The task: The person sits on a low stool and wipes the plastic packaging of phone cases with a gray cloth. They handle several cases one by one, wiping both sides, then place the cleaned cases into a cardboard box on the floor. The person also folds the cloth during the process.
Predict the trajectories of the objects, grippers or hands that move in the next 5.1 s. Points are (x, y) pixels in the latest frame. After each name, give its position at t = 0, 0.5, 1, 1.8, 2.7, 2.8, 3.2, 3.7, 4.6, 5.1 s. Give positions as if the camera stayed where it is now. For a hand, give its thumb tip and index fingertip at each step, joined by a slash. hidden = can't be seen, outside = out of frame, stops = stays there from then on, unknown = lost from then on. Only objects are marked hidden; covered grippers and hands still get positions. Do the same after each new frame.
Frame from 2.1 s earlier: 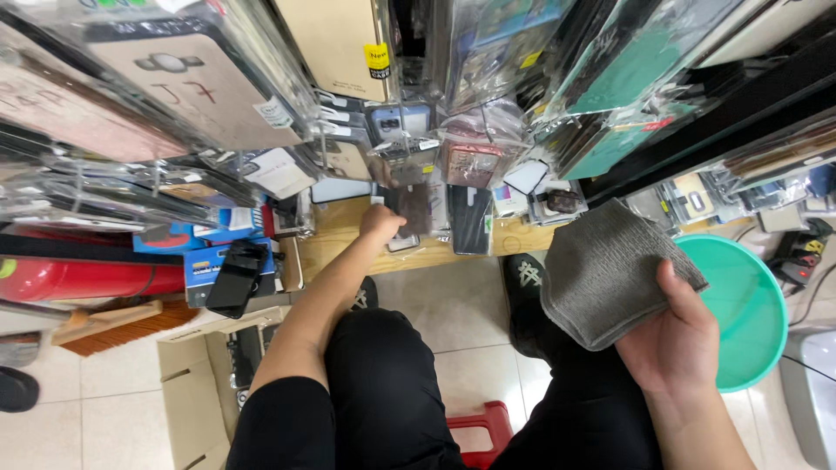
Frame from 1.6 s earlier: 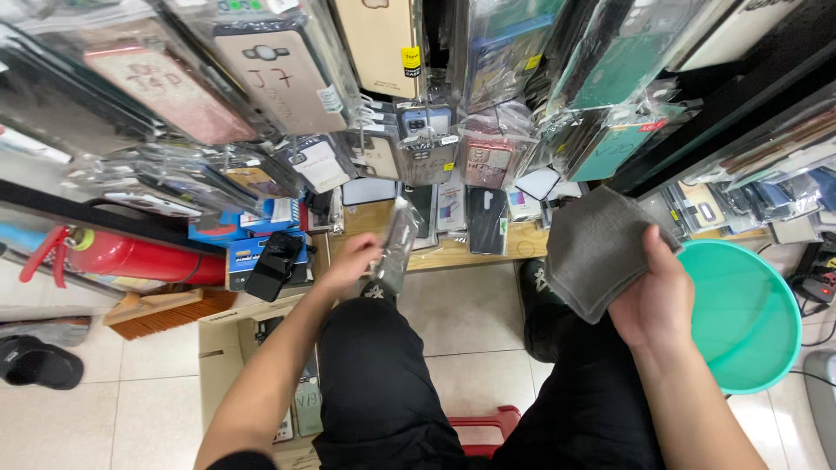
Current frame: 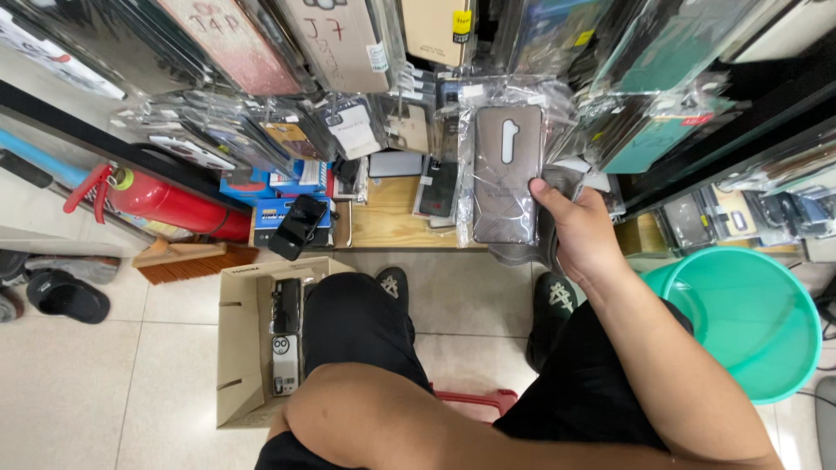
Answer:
gray cleaning cloth: (549, 225) (581, 202) (592, 206) (604, 199) (509, 223) (530, 210) (508, 174) (458, 213) (483, 190) (433, 265)
brown phone case in clear plastic bag: (507, 172) (539, 156) (577, 136) (556, 162) (443, 182) (440, 184) (486, 246) (445, 163) (473, 224) (424, 182)
black-framed eyeglasses: hidden (429, 224) (347, 216) (392, 207) stops
right hand: (527, 170)/(527, 174) (564, 167)/(567, 164) (601, 153)/(594, 145) (587, 176)/(583, 167) (525, 170)/(522, 190) (555, 173)/(552, 188) (470, 235)/(482, 166) (427, 292)/(414, 233) (439, 258)/(446, 181) (426, 318)/(400, 279)

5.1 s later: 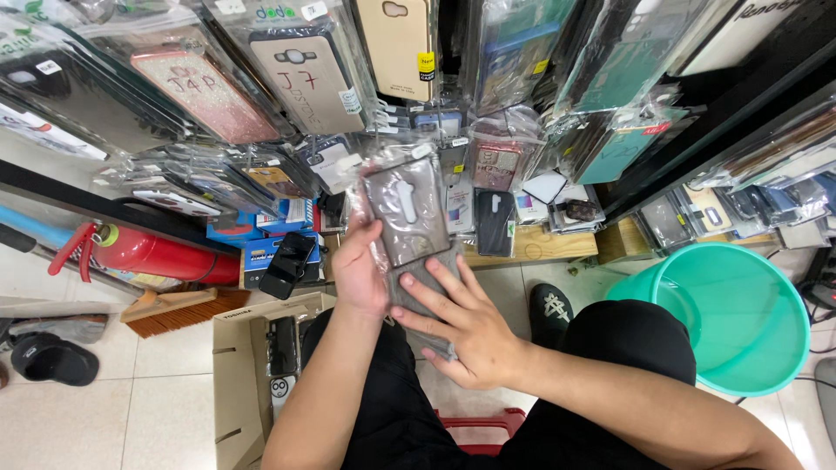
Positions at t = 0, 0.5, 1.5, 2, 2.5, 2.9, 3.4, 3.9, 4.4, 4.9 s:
gray cleaning cloth: (425, 294) (520, 234) (451, 224) (429, 256) (469, 213) (422, 274) (478, 268) (488, 270) (467, 298) (527, 231)
brown phone case in clear plastic bag: (408, 215) (440, 232) (454, 218) (411, 199) (475, 278) (395, 200) (406, 208) (439, 222) (433, 218) (437, 211)
left hand: (380, 223)/(395, 198) (436, 205)/(429, 190) (439, 251)/(468, 221) (394, 212)/(396, 194) (451, 242)/(489, 223) (376, 205)/(382, 171) (418, 242)/(398, 232) (443, 247)/(450, 235) (442, 238)/(442, 220) (450, 230)/(448, 222)
right hand: (423, 348)/(394, 312) (543, 247)/(503, 193) (451, 266)/(440, 209) (462, 288)/(424, 245) (463, 262)/(453, 198) (426, 328)/(398, 284) (500, 225)/(465, 232) (508, 218)/(473, 221) (475, 247)/(448, 254) (567, 187)/(520, 187)

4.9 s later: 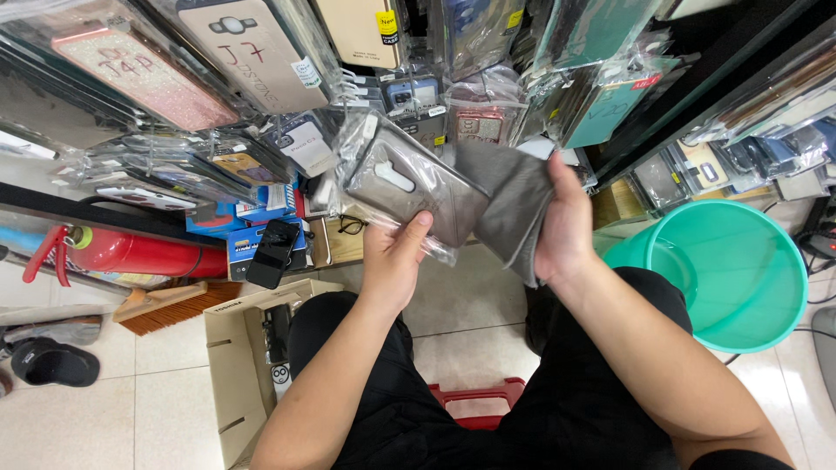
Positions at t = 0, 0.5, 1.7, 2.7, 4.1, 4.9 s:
gray cleaning cloth: (509, 204) (456, 248) (442, 214) (421, 269) (464, 214) (444, 230)
brown phone case in clear plastic bag: (413, 189) (399, 200) (440, 246) (413, 178) (461, 247) (455, 189)
left hand: (427, 208)/(425, 200) (398, 194)/(404, 186) (418, 217)/(473, 204) (354, 201)/(425, 176) (449, 246)/(461, 178) (445, 269)/(450, 198)
right hand: (549, 153)/(500, 157) (469, 268)/(445, 212) (437, 254)/(423, 191) (428, 322)/(402, 253) (482, 225)/(440, 186) (458, 302)/(412, 242)

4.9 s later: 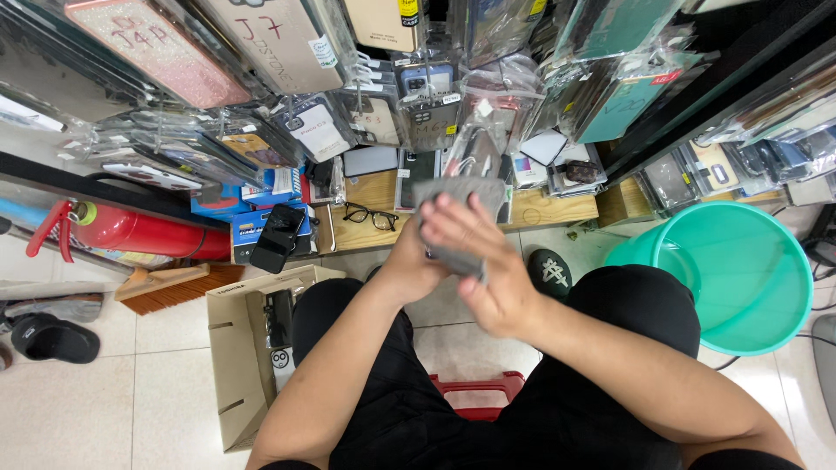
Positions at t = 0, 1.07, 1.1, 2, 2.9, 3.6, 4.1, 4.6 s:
gray cleaning cloth: (457, 215) (483, 197) (478, 203) (453, 215) (474, 206) (455, 220) (499, 220) (443, 216)
brown phone case in clear plastic bag: (468, 176) (456, 243) (452, 242) (446, 267) (456, 278) (448, 253) (449, 238) (451, 264)
left hand: (453, 257)/(462, 185) (460, 281)/(453, 195) (465, 287)/(458, 199) (375, 208)/(446, 199) (470, 257)/(469, 188) (463, 242)/(459, 206) (449, 235)/(427, 167) (459, 245)/(460, 207)
right hand: (469, 289)/(423, 228) (495, 253)/(449, 213) (489, 265)/(440, 226) (459, 289)/(420, 227) (483, 282)/(443, 206) (447, 298)/(415, 237) (534, 224)/(469, 198) (453, 270)/(427, 203)

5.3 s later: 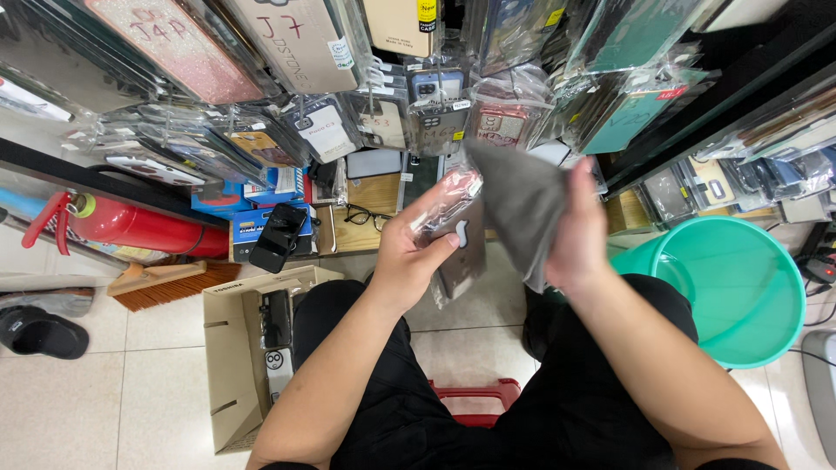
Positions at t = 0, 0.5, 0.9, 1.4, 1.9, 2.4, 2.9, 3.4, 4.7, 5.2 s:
gray cleaning cloth: (525, 206) (506, 202) (454, 247) (534, 219) (458, 248) (477, 243) (461, 248) (494, 246) (467, 235) (539, 210)
brown phone case in clear plastic bag: (455, 235) (456, 245) (454, 243) (452, 240) (445, 252) (438, 264) (449, 283) (447, 263) (458, 277) (446, 226)
left hand: (461, 238)/(450, 179) (460, 246)/(452, 171) (482, 254)/(445, 168) (457, 238)/(450, 165) (471, 246)/(448, 170) (453, 233)/(445, 162) (472, 240)/(460, 171) (457, 228)/(440, 163) (460, 226)/(470, 202) (448, 209)/(450, 170)
right hand: (584, 152)/(506, 149) (525, 228)/(522, 190) (456, 314)/(423, 249) (583, 202)/(576, 191) (446, 307)/(421, 244) (490, 265)/(453, 223) (466, 283)/(444, 226) (485, 244)/(455, 205) (493, 291)/(438, 234) (593, 189)/(558, 188)

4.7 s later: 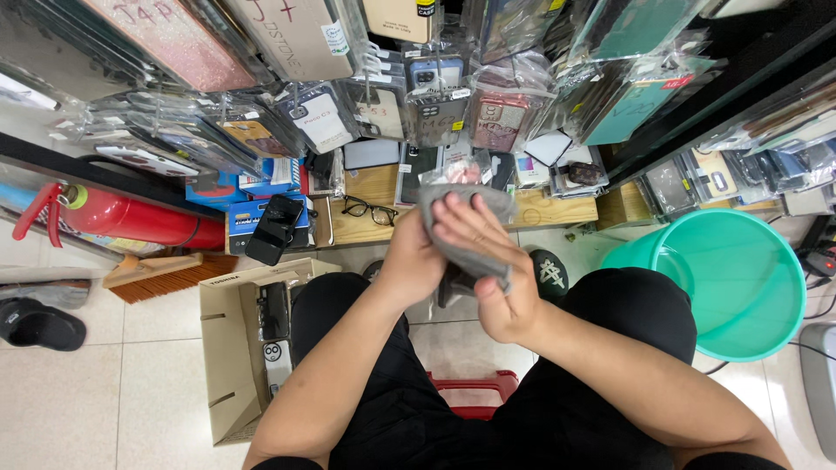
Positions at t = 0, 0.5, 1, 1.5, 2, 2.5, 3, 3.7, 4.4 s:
gray cleaning cloth: (465, 228) (539, 203) (515, 229) (507, 214) (530, 216) (478, 233) (469, 251) (458, 262) (449, 273)
brown phone case in clear plastic bag: (456, 272) (444, 219) (470, 250) (467, 253) (467, 241) (427, 212) (383, 173) (416, 173) (398, 158)
left hand: (459, 220)/(469, 195) (446, 202)/(448, 162) (467, 226)/(471, 182) (470, 238)/(468, 184) (459, 225)/(456, 198) (404, 178)/(407, 170) (353, 167)/(343, 153) (442, 199)/(444, 212) (428, 193)/(417, 182)
right hand: (492, 286)/(436, 227) (595, 181)/(559, 180) (503, 164)/(482, 168) (505, 215)/(488, 171) (538, 163)/(524, 161) (464, 248)/(465, 197) (480, 213)/(469, 196) (466, 219)/(454, 223) (460, 224)/(452, 226)

